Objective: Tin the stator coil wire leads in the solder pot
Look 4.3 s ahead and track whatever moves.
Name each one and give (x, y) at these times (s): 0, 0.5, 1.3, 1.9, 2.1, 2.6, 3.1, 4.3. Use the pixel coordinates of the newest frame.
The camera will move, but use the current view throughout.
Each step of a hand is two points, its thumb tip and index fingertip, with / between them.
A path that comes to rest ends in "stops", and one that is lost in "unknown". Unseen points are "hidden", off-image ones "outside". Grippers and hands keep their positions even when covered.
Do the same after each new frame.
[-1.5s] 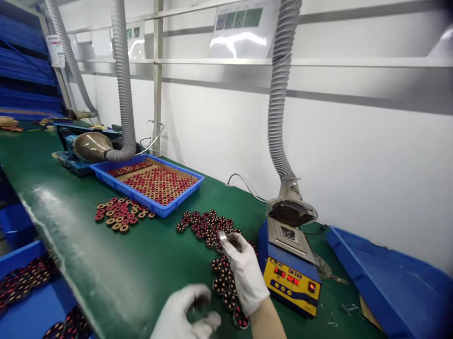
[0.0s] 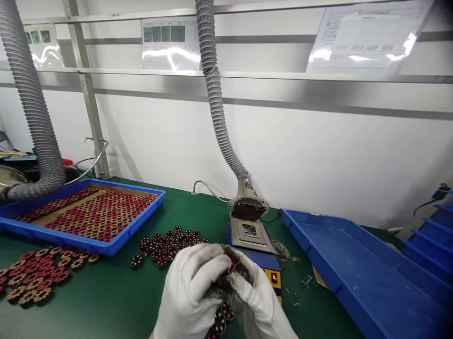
stator with red coils: (228, 276) (223, 268) (216, 274) (215, 279) (215, 275) (219, 273) (224, 279) (220, 276)
left hand: (229, 288)/(227, 259) (217, 283)/(223, 251) (209, 267)/(216, 269) (192, 259)/(199, 263) (207, 278)/(218, 260) (200, 273)/(213, 272) (203, 275)/(215, 278) (203, 262)/(201, 242)
right hand: (232, 274)/(223, 248) (234, 269)/(228, 251) (224, 269)/(219, 250) (231, 271)/(216, 263) (230, 269)/(220, 256) (233, 270)/(222, 254) (236, 271)/(226, 255) (216, 283)/(228, 276)

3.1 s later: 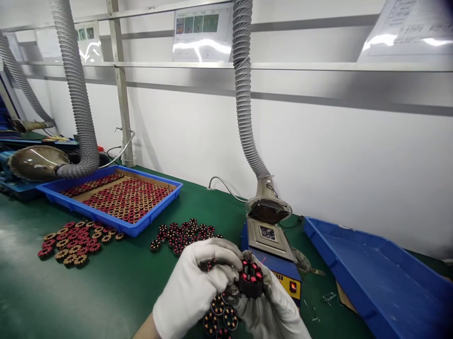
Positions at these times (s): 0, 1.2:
left hand: (229, 272)/(244, 277) (229, 259)/(228, 239)
right hand: (263, 274)/(251, 255) (239, 281)/(257, 278)

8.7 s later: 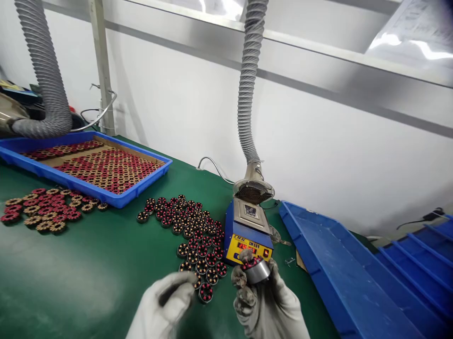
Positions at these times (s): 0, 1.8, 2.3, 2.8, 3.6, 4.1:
stator with copper coils: hidden hidden hidden (15, 258) (249, 228) (255, 238)
left hand: (191, 290)/(192, 284) outside outside (32, 248)/(44, 240) (237, 233)/(252, 227) (247, 239)/(255, 224)

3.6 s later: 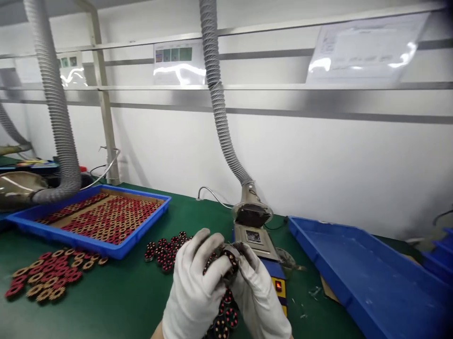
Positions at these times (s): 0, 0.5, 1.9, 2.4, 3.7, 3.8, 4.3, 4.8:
stator with copper coils: (228, 262) (236, 272) (228, 266) (225, 264) (227, 263) (228, 264) (222, 278) (222, 279)
left hand: (219, 270)/(230, 260) (229, 275)/(234, 256) (219, 271)/(227, 261) (228, 278)/(228, 253) (200, 256)/(203, 243) (216, 285)/(219, 247) (192, 253)/(198, 252) (206, 266)/(209, 269)
right hand: (239, 255)/(237, 246) (237, 274)/(237, 265) (238, 262)/(226, 256) (238, 259)/(228, 254) (239, 262)/(223, 257) (241, 261)/(226, 257) (234, 274)/(219, 258) (236, 276)/(224, 256)

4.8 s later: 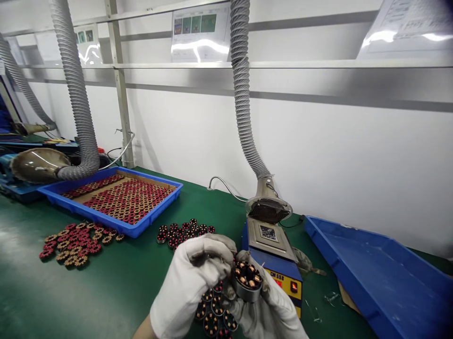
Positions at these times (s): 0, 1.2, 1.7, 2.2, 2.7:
stator with copper coils: (248, 282) (261, 274) (259, 276) (247, 275) (239, 279)
left hand: (228, 263)/(233, 268) (210, 264)/(204, 245) (233, 252)/(226, 234) (230, 253)/(225, 234) (237, 257)/(234, 236)
right hand: (268, 282)/(249, 255) (258, 287)/(271, 265) (251, 277)/(275, 296) (239, 276)/(254, 291) (233, 281)/(248, 292)

